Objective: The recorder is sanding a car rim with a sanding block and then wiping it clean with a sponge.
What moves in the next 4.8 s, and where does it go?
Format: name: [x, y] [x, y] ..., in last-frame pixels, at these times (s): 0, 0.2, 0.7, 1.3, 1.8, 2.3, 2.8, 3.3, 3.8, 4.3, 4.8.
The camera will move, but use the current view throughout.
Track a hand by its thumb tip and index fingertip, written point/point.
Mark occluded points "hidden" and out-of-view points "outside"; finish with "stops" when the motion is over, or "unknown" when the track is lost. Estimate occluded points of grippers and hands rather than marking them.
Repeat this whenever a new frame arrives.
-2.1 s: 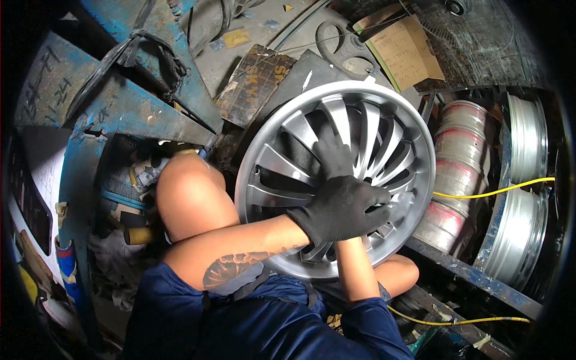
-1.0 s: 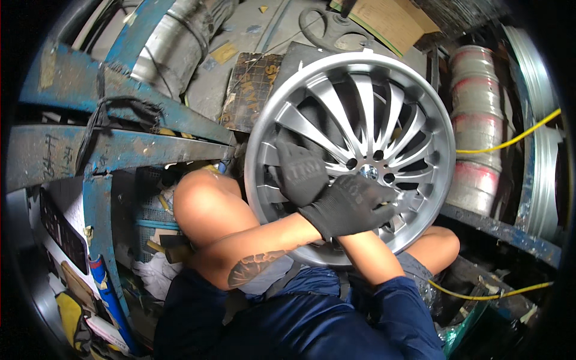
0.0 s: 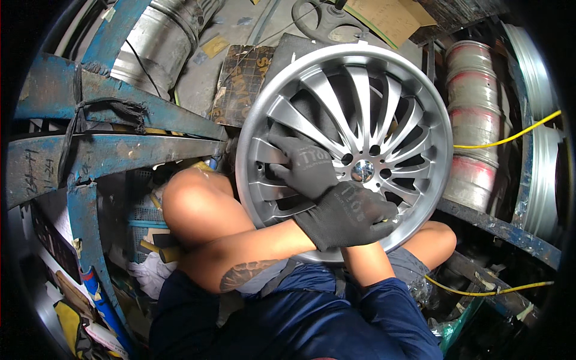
silver multi-spoke car rim: [349, 157] [349, 157] [349, 157] [349, 157] [349, 157] [349, 157] [349, 157] [356, 160] [358, 161] [365, 140] [352, 128]
gray sandpaper piece: [389, 220] [392, 220] [384, 228] [386, 237] [381, 247] [377, 252] [377, 247] [261, 143] [270, 138] [307, 70] [281, 49]
left hand: [388, 228]/[390, 211] [390, 228]/[394, 209] [384, 233]/[384, 219] [382, 241]/[386, 226] [375, 253]/[377, 231] [380, 252]/[382, 235] [374, 251]/[383, 238] [250, 132]/[242, 153] [261, 125]/[260, 142] [300, 53]/[291, 64] [264, 45]/[274, 56]
right hand: [277, 167]/[275, 137] [279, 167]/[277, 138] [304, 184]/[302, 157] [274, 201]/[268, 180] [308, 216]/[311, 182] [307, 198]/[329, 164] [350, 213]/[365, 192] [414, 187]/[417, 178] [386, 180]/[383, 182] [397, 149]/[395, 152] [430, 163]/[447, 156]

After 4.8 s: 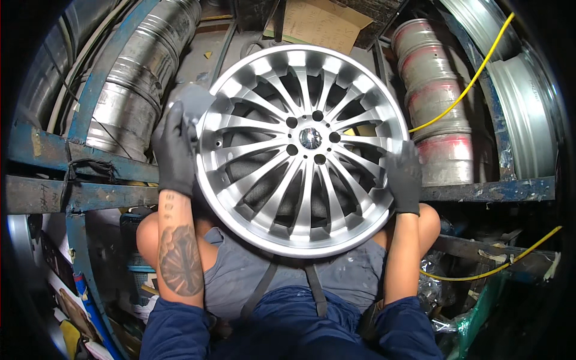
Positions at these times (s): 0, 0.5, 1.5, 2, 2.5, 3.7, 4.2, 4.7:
gray sandpaper piece: [193, 103] [148, 124] [158, 101] [183, 95] [191, 114] [313, 154] [302, 175] [296, 181]
left hand: [178, 105]/[190, 109] [127, 140]/[139, 129] [137, 114]/[159, 111] [158, 97]/[177, 98] [190, 113]/[207, 110] [292, 148]/[288, 141] [304, 164]/[317, 148] [283, 156]/[313, 165]
right hand: [385, 154]/[402, 140] [364, 98]/[386, 91] [210, 171]/[200, 150] [271, 271]/[260, 248] [348, 264]/[350, 241] [323, 144]/[321, 142] [308, 157]/[310, 148] [304, 172]/[302, 155]

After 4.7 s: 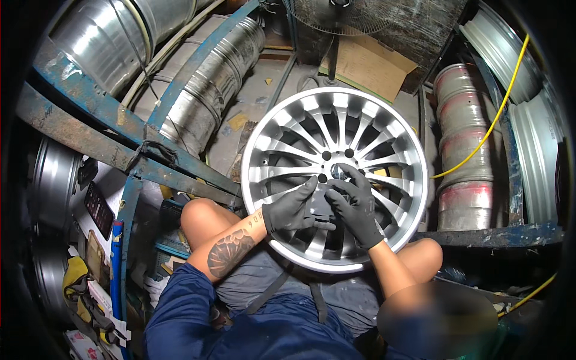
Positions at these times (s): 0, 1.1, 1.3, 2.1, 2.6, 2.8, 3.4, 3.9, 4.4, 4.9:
gray sandpaper piece: [321, 202] [195, 227] hidden hidden hidden hidden hidden hidden hidden hidden
left hand: [314, 179]/[338, 191] [187, 224]/[185, 210] [199, 242]/[198, 241] [345, 191]/[347, 184] [343, 197]/[335, 188] [341, 195]/[341, 190] [354, 223]/[351, 225] [350, 278]/[373, 260] [356, 275]/[390, 287] [389, 244]/[385, 242]
right hand: [329, 195]/[330, 181] [349, 213]/[346, 202] [336, 220]/[333, 209] [340, 188]/[337, 170] [337, 195]/[334, 177] [339, 193]/[336, 174] [404, 199]/[411, 174] [464, 114]/[474, 97] [495, 129]/[505, 117] [452, 179]/[460, 163]

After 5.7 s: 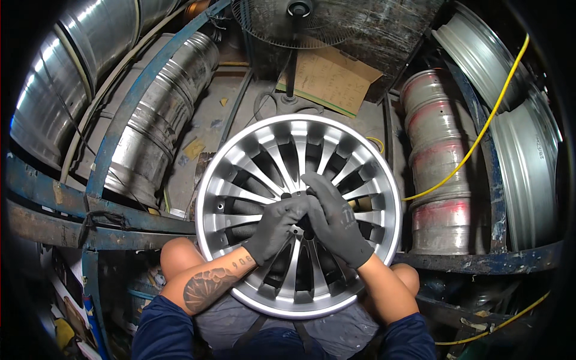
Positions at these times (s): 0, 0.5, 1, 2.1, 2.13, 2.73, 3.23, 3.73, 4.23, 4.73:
dark gray work glove: hidden [320, 223] [334, 221] [311, 226] [311, 227] [312, 235] [250, 168] [314, 226] [297, 247] [299, 251]
left hand: [301, 207]/[310, 209] [282, 169]/[293, 178] [300, 194]/[300, 198] [269, 162]/[270, 173] [272, 163]/[271, 172] [276, 167]/[275, 181] [203, 118]/[214, 125] [323, 196]/[325, 198] [324, 181]/[323, 193] [318, 179]/[320, 183]
right hand: [310, 202]/[309, 177] [306, 228]/[297, 193] [320, 222]/[302, 196] [294, 235]/[274, 205] [292, 236]/[272, 206] [288, 240]/[266, 216] [308, 241]/[290, 217] [364, 167]/[379, 149] [250, 147]/[273, 120] [219, 204]/[219, 172]

